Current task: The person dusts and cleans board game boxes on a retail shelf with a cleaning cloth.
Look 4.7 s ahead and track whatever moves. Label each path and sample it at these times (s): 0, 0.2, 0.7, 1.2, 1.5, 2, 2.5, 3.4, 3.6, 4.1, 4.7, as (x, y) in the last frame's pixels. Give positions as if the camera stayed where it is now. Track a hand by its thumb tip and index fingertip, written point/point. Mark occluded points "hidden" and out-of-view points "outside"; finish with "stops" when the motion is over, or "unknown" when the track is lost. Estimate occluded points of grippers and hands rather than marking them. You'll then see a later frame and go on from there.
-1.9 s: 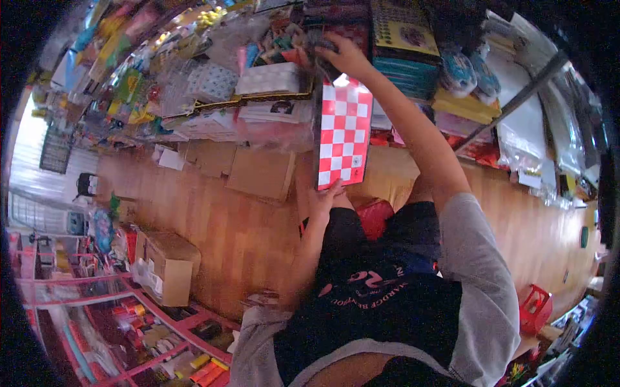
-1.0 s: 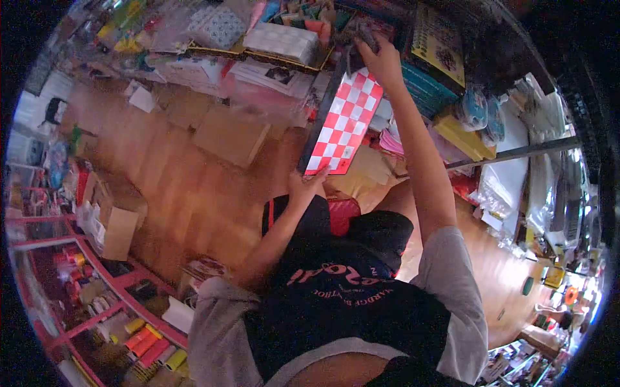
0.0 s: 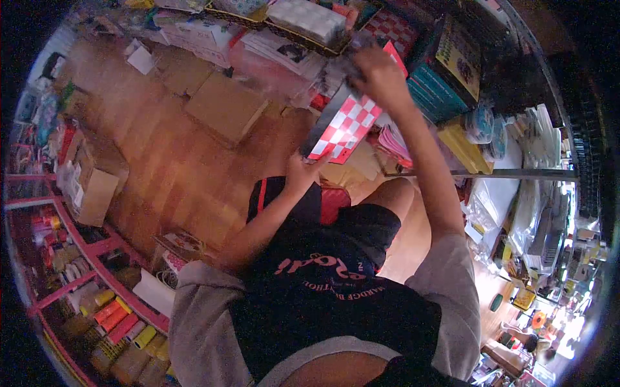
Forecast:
red and white checkered chess box: (350, 111) (350, 113) (360, 123) (302, 137) (296, 154) (293, 153) (292, 152) (297, 152) (299, 153) (301, 153) (290, 157)
gray cleaning cloth: (347, 68) (366, 47) (411, 60) (380, 143) (360, 161) (353, 168) (340, 152) (295, 151) (281, 132) (253, 166) (329, 138)
left hand: (330, 157)/(322, 146) (328, 156)/(318, 145) (325, 172)/(316, 154) (251, 168)/(240, 152) (248, 177)/(247, 159) (230, 154)/(225, 152) (233, 154)/(237, 153) (230, 156)/(227, 153) (214, 149)/(231, 149) (222, 160)/(240, 152) (244, 155)/(244, 153)
right hand: (357, 78)/(354, 58) (372, 54)/(377, 34) (403, 60)/(423, 50) (371, 144)/(388, 138) (352, 166)/(368, 158) (346, 172)/(358, 164) (335, 161)/(349, 141) (295, 156)/(297, 134) (278, 131)/(287, 111) (248, 170)/(242, 150) (327, 123)/(333, 117)

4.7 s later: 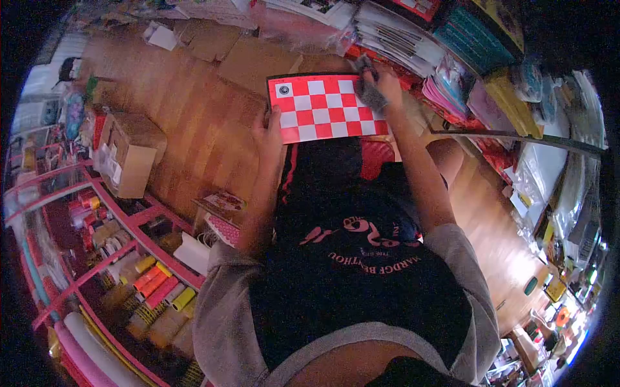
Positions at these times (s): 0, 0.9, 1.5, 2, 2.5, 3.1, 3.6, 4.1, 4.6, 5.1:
red and white checkered chess box: (327, 106) (345, 53) (353, 64) (336, 81) (352, 63) (317, 74) (314, 83) (299, 51) outside (400, 47)
gray cleaning cloth: (369, 87) (440, 116) (440, 39) (367, 39) (429, 36) (398, 52) (449, 103) (392, 122) (404, 126) (447, 107)
left hand: (276, 107)/(278, 105) (327, 24)/outside (365, 67)/outside (354, 75)/outside (318, 74)/(307, 40) (261, 96)/(260, 52) (248, 92)/(245, 68) (147, 52)/(157, 39) outside (362, 89)/(395, 51)
right hand: (365, 71)/(372, 66) (454, 103)/(452, 101) (441, 35)/(450, 19) (371, 45)/(376, 18) (429, 35)/(430, 28) (450, 62)/(437, 57) (474, 106)/(467, 100) (414, 121)/(407, 122) (415, 120)/(410, 115) (463, 96)/(477, 83)

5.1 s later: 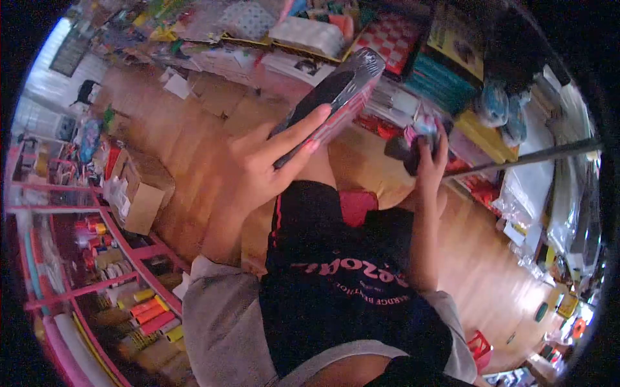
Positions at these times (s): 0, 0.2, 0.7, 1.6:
red and white checkered chess box: (327, 108) (337, 128) (340, 140) (345, 141)
gray cleaning cloth: (409, 150) (395, 148) (400, 137) (399, 157)
left hand: (306, 144)/(319, 113) (306, 165)/(330, 140) (319, 173)/(344, 153) (329, 171)/(348, 146)
right hand: (422, 137)/(435, 121) (403, 122)/(408, 103) (377, 126)/(396, 117) (393, 124)/(401, 114)

